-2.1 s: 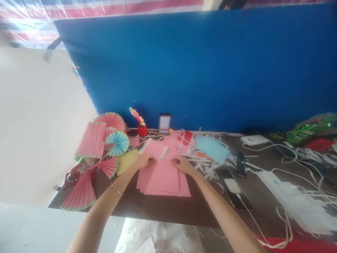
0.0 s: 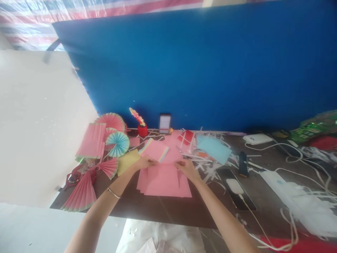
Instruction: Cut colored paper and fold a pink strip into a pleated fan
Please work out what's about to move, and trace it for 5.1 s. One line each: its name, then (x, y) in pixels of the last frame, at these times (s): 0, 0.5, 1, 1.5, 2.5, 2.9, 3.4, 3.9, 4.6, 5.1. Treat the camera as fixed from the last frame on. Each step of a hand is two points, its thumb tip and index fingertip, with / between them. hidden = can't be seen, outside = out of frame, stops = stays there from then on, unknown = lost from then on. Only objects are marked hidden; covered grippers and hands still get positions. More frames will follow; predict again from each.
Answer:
pink paper strip with striped edges: (164, 174) (164, 173) (169, 157) (163, 161) (163, 161) (162, 160) (162, 161) (162, 160) (163, 160) (163, 172)
right hand: (174, 163)/(174, 163) (177, 164)/(177, 163) (184, 164)/(178, 162) (173, 172)/(172, 177) (171, 167)/(171, 170) (171, 167)/(172, 169) (170, 168)/(172, 169) (166, 171)/(163, 167) (176, 169)/(171, 171) (176, 164)/(175, 165)

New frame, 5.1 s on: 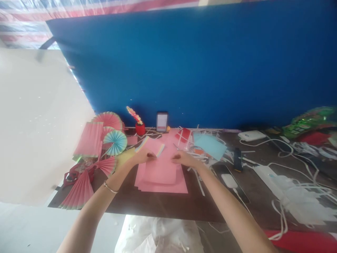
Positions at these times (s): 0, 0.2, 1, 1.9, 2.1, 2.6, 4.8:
pink paper strip with striped edges: (161, 169) (161, 171) (161, 171) (161, 171) (161, 170) (163, 165) (159, 159)
left hand: (155, 159)/(155, 160) (152, 158)/(155, 159) (147, 164)/(151, 167) (152, 162)/(151, 159) (151, 162)/(151, 159) (156, 159)/(155, 161) unknown
right hand: (173, 161)/(172, 162) (171, 161)/(171, 164) (172, 168)/(170, 171) (173, 163)/(172, 164) (172, 163)/(172, 163) (174, 161)/(173, 158) (168, 166)/(166, 163)

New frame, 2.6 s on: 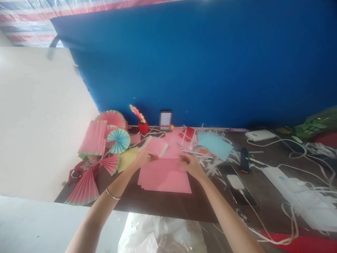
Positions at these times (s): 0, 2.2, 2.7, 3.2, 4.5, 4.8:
pink paper strip with striped edges: (167, 164) (162, 158) (163, 159) (163, 159) (165, 166) (165, 167)
right hand: (178, 160)/(177, 157) (171, 165)/(170, 162) (170, 164)/(175, 161) (177, 166)/(174, 169) (176, 161)/(178, 165) (176, 161)/(175, 165)

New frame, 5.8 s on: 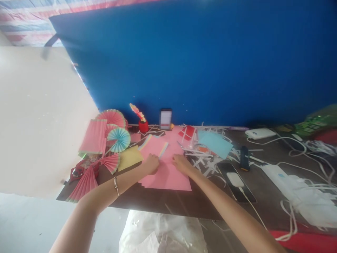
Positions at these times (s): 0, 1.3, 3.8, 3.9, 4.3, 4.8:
pink paper strip with striped edges: (165, 166) (170, 157) (164, 158) stops
left hand: (157, 165)/(155, 165) (156, 158)/(160, 159) unknown
right hand: (175, 161)/(175, 162) (182, 161)/(176, 160) (168, 160)/(173, 160) (169, 160)/(173, 160) (168, 160)/(173, 161) (173, 158)/(175, 161)

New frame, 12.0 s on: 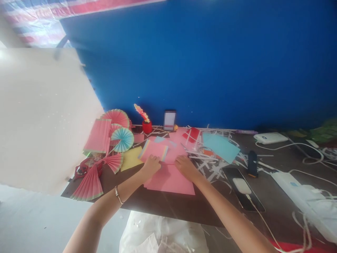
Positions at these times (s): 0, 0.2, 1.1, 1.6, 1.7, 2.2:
pink sheet with yellow and blue borders: (154, 152) (152, 154) (154, 166) stops
left hand: (157, 165)/(157, 167) (158, 160)/(158, 162) (159, 166)/(159, 168) (165, 169)/(161, 172) (166, 168)/(161, 172) (163, 164)/(160, 170)

